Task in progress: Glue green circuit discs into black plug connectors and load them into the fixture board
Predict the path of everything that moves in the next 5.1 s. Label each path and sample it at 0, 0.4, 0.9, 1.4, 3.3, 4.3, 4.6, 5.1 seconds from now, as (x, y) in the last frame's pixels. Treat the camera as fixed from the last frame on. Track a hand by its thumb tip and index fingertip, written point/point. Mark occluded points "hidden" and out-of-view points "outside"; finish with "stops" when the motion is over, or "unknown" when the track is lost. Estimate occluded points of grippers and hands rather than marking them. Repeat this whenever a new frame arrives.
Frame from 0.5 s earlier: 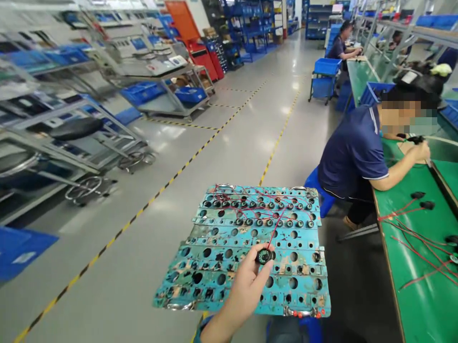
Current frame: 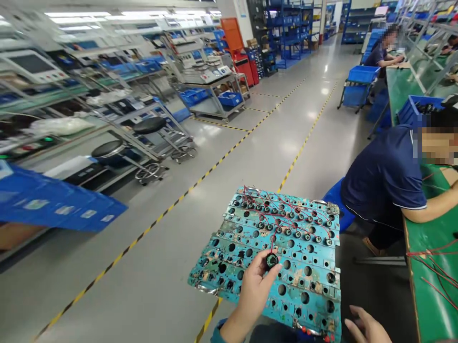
black plug connector with red wire: (271, 260) (234, 260) (240, 231) (249, 224) hidden hidden hidden (251, 226)
black plug connector with red wire: hidden hidden hidden hidden outside (372, 280) (316, 289) (215, 251)
black plug connector with red wire: hidden hidden hidden hidden outside (380, 280) (322, 290) (282, 258)
left hand: (277, 264)/(273, 254) (241, 263)/(235, 258) (241, 238)/(240, 223) (244, 229)/(252, 217) unknown

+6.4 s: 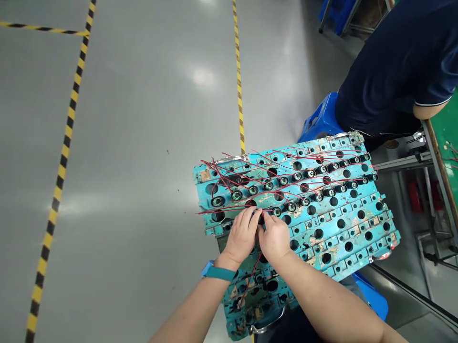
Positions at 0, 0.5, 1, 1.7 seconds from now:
black plug connector with red wire: hidden hidden (273, 240) (264, 252)
left hand: (254, 223)/(262, 209) (253, 226)/(258, 215) (263, 252)/(268, 247) (249, 251)/(252, 251)
right hand: (261, 224)/(262, 212) (260, 225)/(261, 214) (270, 231)/(269, 233) (259, 260)/(258, 246)

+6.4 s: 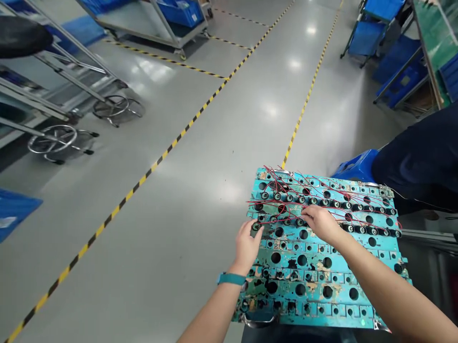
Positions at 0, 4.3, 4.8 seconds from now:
black plug connector with red wire: (255, 227) (265, 214) (265, 214)
black plug connector with red wire: hidden outside (413, 334)
left hand: (262, 227)/(259, 221) outside (424, 335)/(402, 323)
right hand: (303, 216)/(301, 217) outside outside

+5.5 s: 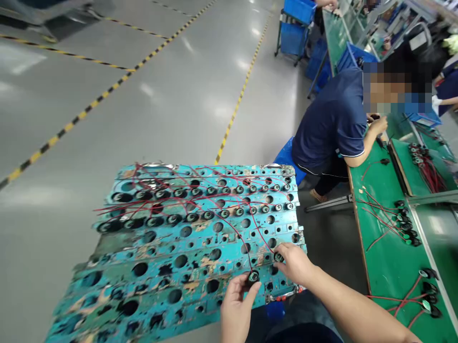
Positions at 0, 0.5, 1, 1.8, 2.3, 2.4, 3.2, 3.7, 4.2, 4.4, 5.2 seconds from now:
black plug connector with red wire: (253, 277) (278, 235) (280, 232) (279, 231) (281, 230) (281, 230) (280, 231) (276, 231) (279, 230) (279, 230) (275, 232)
black plug connector with red wire: (278, 257) (291, 230) stops
left hand: (258, 280)/(249, 274) (281, 236)/(280, 230) (280, 234)/(282, 226) (282, 237)/(278, 226) (290, 240)/(291, 224) (289, 241)/(291, 226) (258, 221)/(265, 215) (257, 225)/(256, 228) (269, 235)/(272, 220) (282, 243)/(293, 227) (266, 247)/(277, 228)
right hand: (276, 266)/(273, 255) (286, 230)/(288, 226) (285, 229)/(287, 227) (292, 234)/(292, 227) (288, 230)/(289, 225) (289, 230)/(289, 225) (288, 231)/(288, 224) (287, 231)/(287, 225) (286, 232)/(287, 225) (286, 231)/(287, 225) (274, 239)/(278, 228)

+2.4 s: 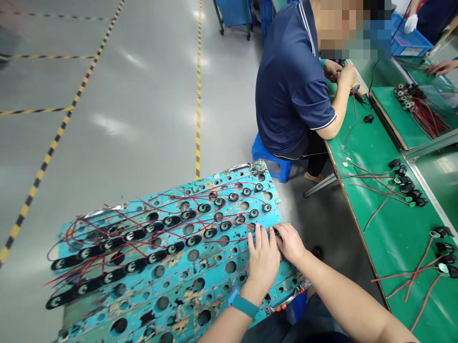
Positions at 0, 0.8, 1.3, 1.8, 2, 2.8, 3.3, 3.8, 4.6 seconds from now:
left hand: (274, 247)/(273, 229) (231, 237)/(242, 226) (235, 240)/(237, 243) (249, 249)/(249, 231) (267, 252)/(276, 230) (251, 260)/(254, 240) (253, 251)/(261, 233) (259, 255)/(265, 239) (260, 253)/(266, 240)
right hand: (272, 234)/(272, 228) (272, 236)/(271, 227) (271, 236)/(271, 228) (271, 236)/(270, 229) (271, 235)/(270, 228) (259, 248)/(262, 234) (260, 243)/(262, 235) (266, 243)/(264, 233) (267, 246)/(266, 234)

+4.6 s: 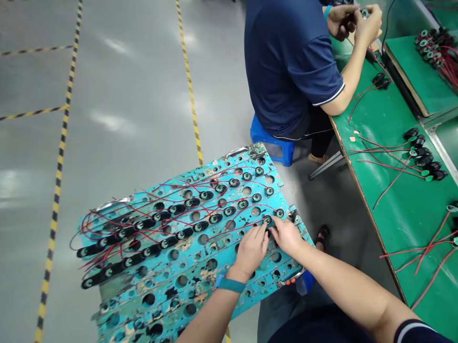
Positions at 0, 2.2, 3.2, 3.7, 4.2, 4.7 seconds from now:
left hand: (265, 234)/(270, 223) outside unknown
right hand: (271, 228)/(270, 216) outside outside unknown

